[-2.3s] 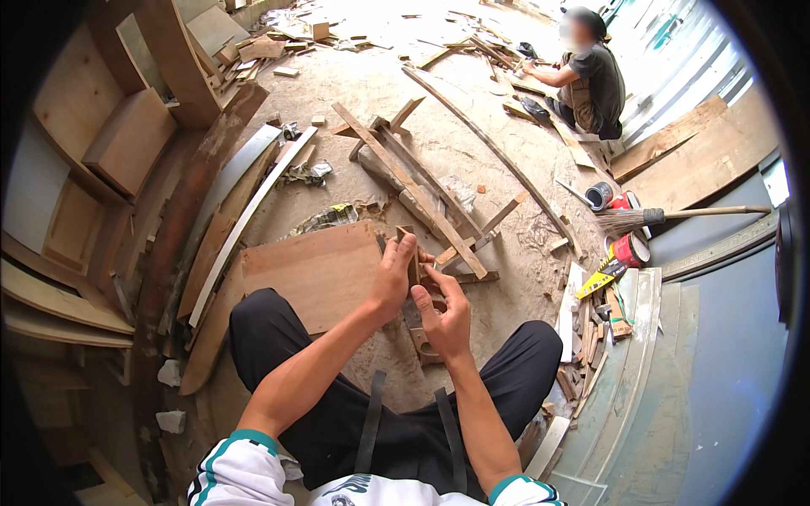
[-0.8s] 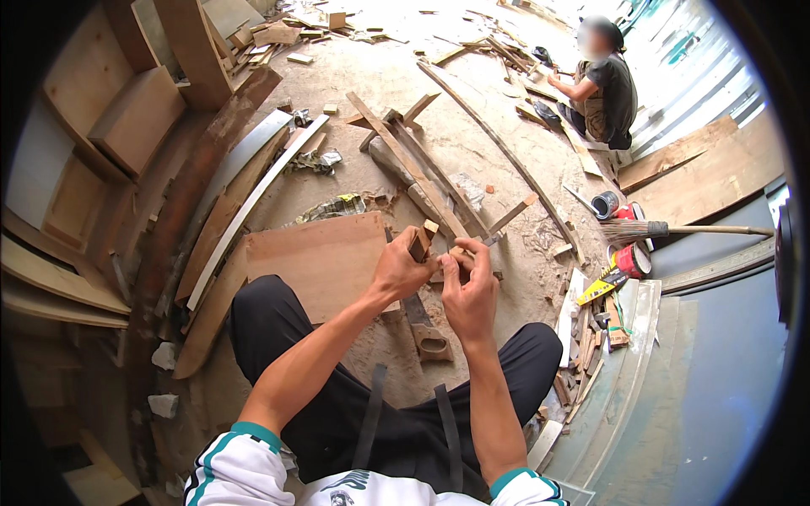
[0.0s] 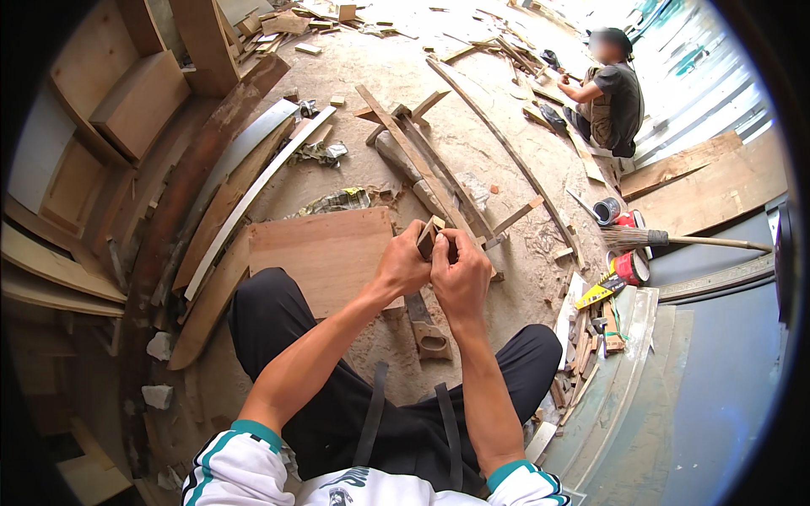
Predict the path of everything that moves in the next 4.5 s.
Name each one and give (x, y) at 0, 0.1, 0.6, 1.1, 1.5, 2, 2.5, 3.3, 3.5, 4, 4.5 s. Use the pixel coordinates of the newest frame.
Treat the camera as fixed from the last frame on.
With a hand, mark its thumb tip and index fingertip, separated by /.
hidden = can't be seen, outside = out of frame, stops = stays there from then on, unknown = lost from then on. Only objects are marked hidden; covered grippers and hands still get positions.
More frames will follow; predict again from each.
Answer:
short reddish-brown wood block: (425, 242) (424, 243) (358, 196) (411, 235) (409, 235) (386, 236) (417, 268) (438, 288) (437, 289) (434, 289) (462, 336)
wood block with pale end: (435, 231) (434, 232) (367, 185) (421, 226) (418, 229) (398, 234) (425, 271) (447, 294) (447, 293) (482, 275) (508, 280)
left hand: (447, 252)/(429, 241) (445, 253)/(428, 239) (381, 211)/(376, 202) (426, 243)/(416, 239) (422, 243)/(409, 237) (394, 263)/(395, 253) (427, 295)/(427, 289) (451, 312)/(449, 308) (453, 309)/(448, 305) (458, 297)/(439, 299) (479, 335)/(463, 326)
right hand: (441, 236)/(443, 235) (441, 236)/(442, 236) (488, 270)/(483, 276) (441, 231)/(443, 233) (426, 231)/(427, 232) (451, 305)/(453, 302) (461, 280)/(448, 283) (454, 293)/(454, 285) (454, 289)/(453, 286) (525, 267)/(520, 264) (535, 276)/(530, 272)

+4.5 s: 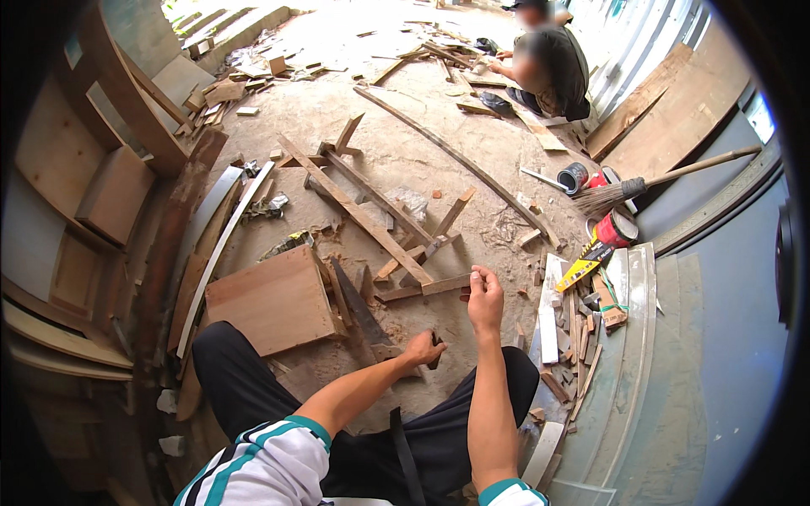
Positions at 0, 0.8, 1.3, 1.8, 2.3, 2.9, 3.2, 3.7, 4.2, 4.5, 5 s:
short reddish-brown wood block: (433, 350) (446, 334) stops
wood block with pale end: (448, 285) (374, 304) (304, 274) (316, 283) (314, 281) (323, 271) (322, 276) (323, 281) (320, 283) (316, 283) (312, 282)
hand saw with wooden handle: (366, 323) (366, 323) (370, 324) (367, 319) (357, 320) (348, 309) (331, 312) (319, 299) (322, 306) (322, 301) (322, 298)
left hand: (448, 347)/(433, 340) (362, 302)/(366, 312) (298, 273)/(303, 276) (309, 279)/(311, 283) (315, 274)/(316, 275) (321, 268)/(317, 270) (323, 271)/(318, 274) (324, 277)/(319, 275) (320, 277)/(315, 277) stops
right hand: (477, 273)/(473, 269) (373, 292)/(371, 289) (402, 372)/(410, 364) (402, 376)/(400, 366) (383, 383)/(387, 367) (373, 339)/(382, 347) (367, 349)/(369, 357) (357, 360)/(350, 370) (347, 359)/(344, 370) (346, 364)/(344, 376) (345, 368)/(346, 379)

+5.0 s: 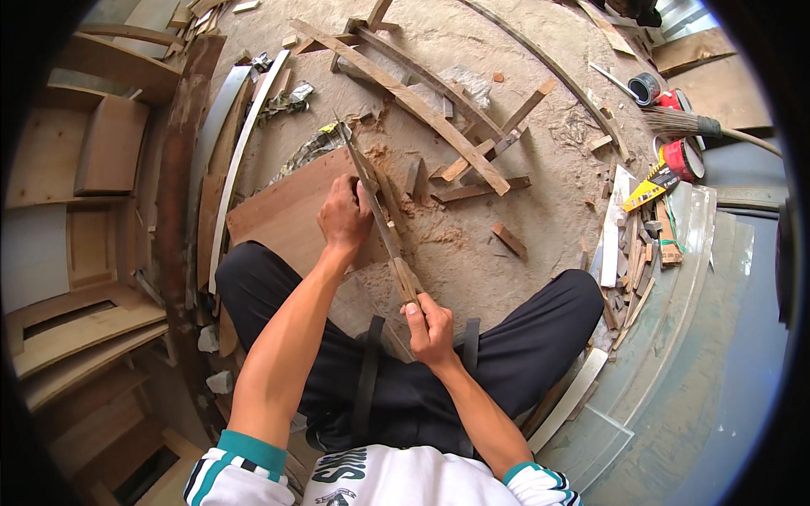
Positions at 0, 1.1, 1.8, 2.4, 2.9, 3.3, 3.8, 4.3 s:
hand saw with wooden handle: (381, 223) (381, 213) (397, 207) (388, 229) (384, 220) (381, 212) (380, 216) (381, 223)
right hand: (411, 304)/(410, 313) (418, 294)/(418, 307) (440, 282)/(428, 299) (424, 295)/(420, 310) (414, 284)/(413, 300) (407, 272)/(407, 288) (409, 290)/(416, 305) (411, 297)/(414, 309)

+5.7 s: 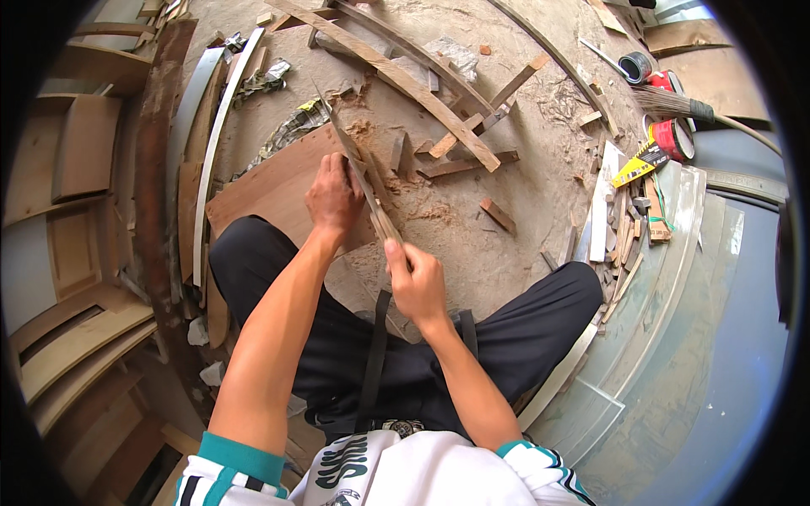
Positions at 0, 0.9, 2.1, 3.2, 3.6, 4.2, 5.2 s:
hand saw with wooden handle: (364, 187) (373, 214) (373, 207) (360, 179) (363, 184) (357, 170) (367, 199)
left hand: (351, 166)/(344, 167) (349, 169)/(344, 170) (339, 161)/(325, 159) (347, 177)/(322, 145) (346, 168)/(319, 140) stops
right hand: (392, 246)/(400, 276) (399, 276)/(407, 301) (401, 275)/(410, 303) (382, 237)/(391, 277) (381, 235)/(390, 275) (378, 239)/(389, 274) (393, 268)/(399, 304)

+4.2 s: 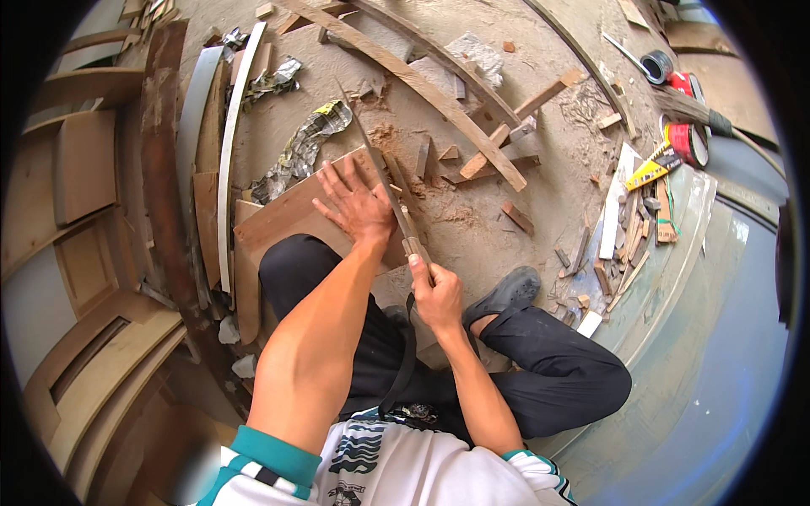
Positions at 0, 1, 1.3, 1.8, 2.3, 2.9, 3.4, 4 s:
hand saw with wooden handle: (390, 192) (402, 224) (405, 229) (407, 232) (412, 240) (410, 235) (411, 240) (405, 224)
right hand: (415, 264)/(424, 289) (431, 292)/(434, 317) (429, 287)/(429, 317) (429, 306)/(435, 307) (452, 312)/(453, 333) (436, 301)/(441, 318) (435, 320)/(440, 334) (430, 304)/(433, 317)

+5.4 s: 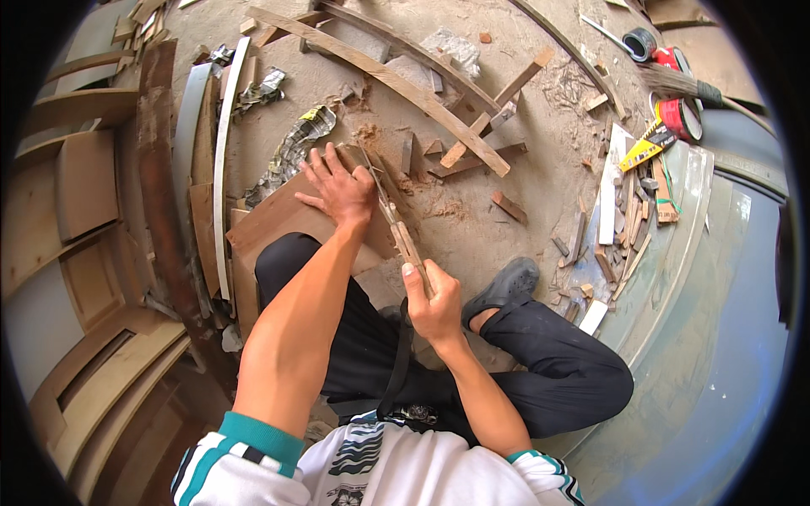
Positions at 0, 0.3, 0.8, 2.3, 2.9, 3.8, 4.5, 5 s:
wood block with pale end: (377, 178) (369, 172) (357, 163) hidden hidden hidden hidden hidden
hand saw with wooden handle: (389, 210) (384, 199) (382, 212) (390, 242) (384, 230) (378, 205) (381, 199) (380, 211)
left hand: (355, 171)/(326, 146) (363, 158)/(356, 155) (347, 153)/(352, 167) (347, 166)/(322, 151) (339, 162)/(321, 149) (350, 168)/(325, 149) (347, 164)/(326, 149) (344, 170)/(325, 153)
right hand: (407, 266)/(416, 287) (407, 258)/(414, 275) (400, 269)/(414, 285) (415, 315)/(419, 344) (407, 300)/(417, 328) (407, 272)/(416, 299) (405, 268)/(412, 293) (398, 280)/(409, 307)

